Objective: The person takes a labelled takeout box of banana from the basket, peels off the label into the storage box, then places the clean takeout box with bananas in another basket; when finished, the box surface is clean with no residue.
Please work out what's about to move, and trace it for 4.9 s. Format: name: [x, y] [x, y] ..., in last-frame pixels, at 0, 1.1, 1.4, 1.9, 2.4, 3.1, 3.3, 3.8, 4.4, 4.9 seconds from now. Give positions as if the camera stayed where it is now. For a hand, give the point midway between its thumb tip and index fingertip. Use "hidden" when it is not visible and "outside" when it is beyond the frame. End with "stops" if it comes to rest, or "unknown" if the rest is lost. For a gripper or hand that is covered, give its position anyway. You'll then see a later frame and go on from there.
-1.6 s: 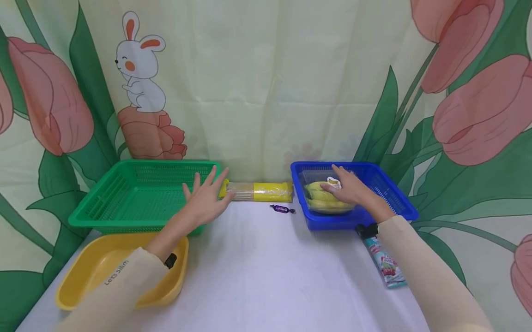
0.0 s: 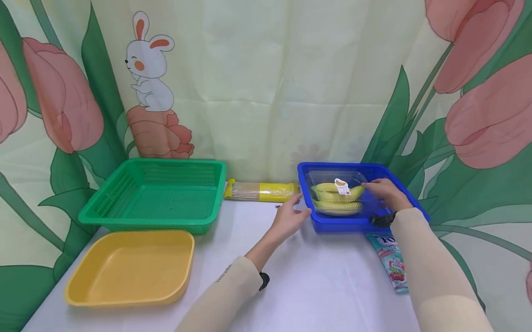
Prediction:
clear plastic takeout box of bananas: [337, 195] [338, 195] [338, 194] [342, 188] [337, 182] [299, 188] [290, 191] [275, 203] [268, 225] [267, 238]
white banana sticker label: [342, 186] [342, 186] [342, 185] [347, 177] [344, 169] [304, 177] [295, 181] [277, 194] [268, 217] [268, 230]
left hand: [309, 202] [316, 207] [312, 205] [297, 195] [281, 185] [260, 176] [254, 177] [239, 189] [234, 212] [235, 222]
right hand: [373, 185] [374, 188] [375, 186] [380, 179] [375, 171] [339, 178] [330, 183] [316, 196] [307, 220] [304, 233]

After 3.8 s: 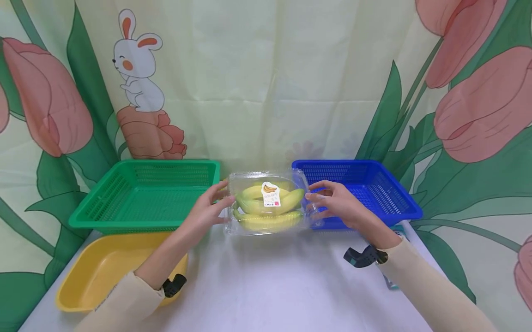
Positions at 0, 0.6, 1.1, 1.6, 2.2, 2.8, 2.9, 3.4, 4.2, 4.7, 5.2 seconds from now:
clear plastic takeout box of bananas: [269, 203] [261, 225] [261, 238] stops
white banana sticker label: [271, 194] [262, 217] [263, 230] stops
left hand: [232, 189] [227, 212] [229, 223] [228, 226] [237, 226] [238, 228] stops
right hand: [310, 194] [301, 219] [299, 232] [299, 234] [300, 235] [308, 230] [308, 228] [288, 219] [268, 217] [262, 221] [260, 224]

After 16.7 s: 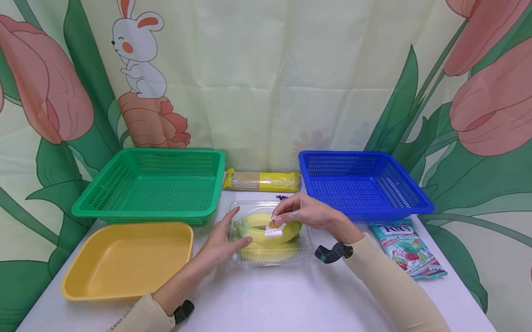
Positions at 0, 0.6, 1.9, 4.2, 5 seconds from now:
white banana sticker label: [274, 228] [269, 222] [216, 223] [144, 251] [145, 254]
yellow plastic tray: [129, 260] [129, 260] [129, 260] [142, 261] [142, 261]
left hand: [246, 224] [246, 220] [135, 218] [100, 248] [100, 247]
right hand: [278, 221] [273, 219] [222, 220] [146, 246] [144, 250]

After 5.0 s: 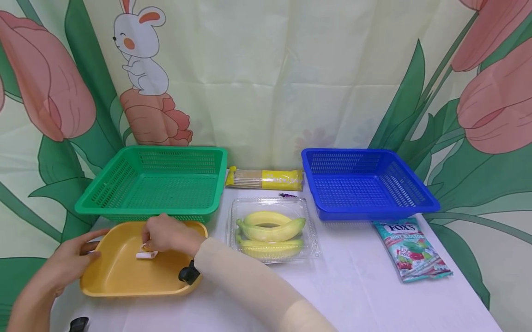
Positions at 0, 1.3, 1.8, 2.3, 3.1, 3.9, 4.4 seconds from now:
yellow plastic tray: [145, 258] [141, 258] [134, 257] [126, 257] stops
right hand: [147, 248] [156, 247] [220, 214] [303, 212] [318, 225] [312, 225] [310, 230]

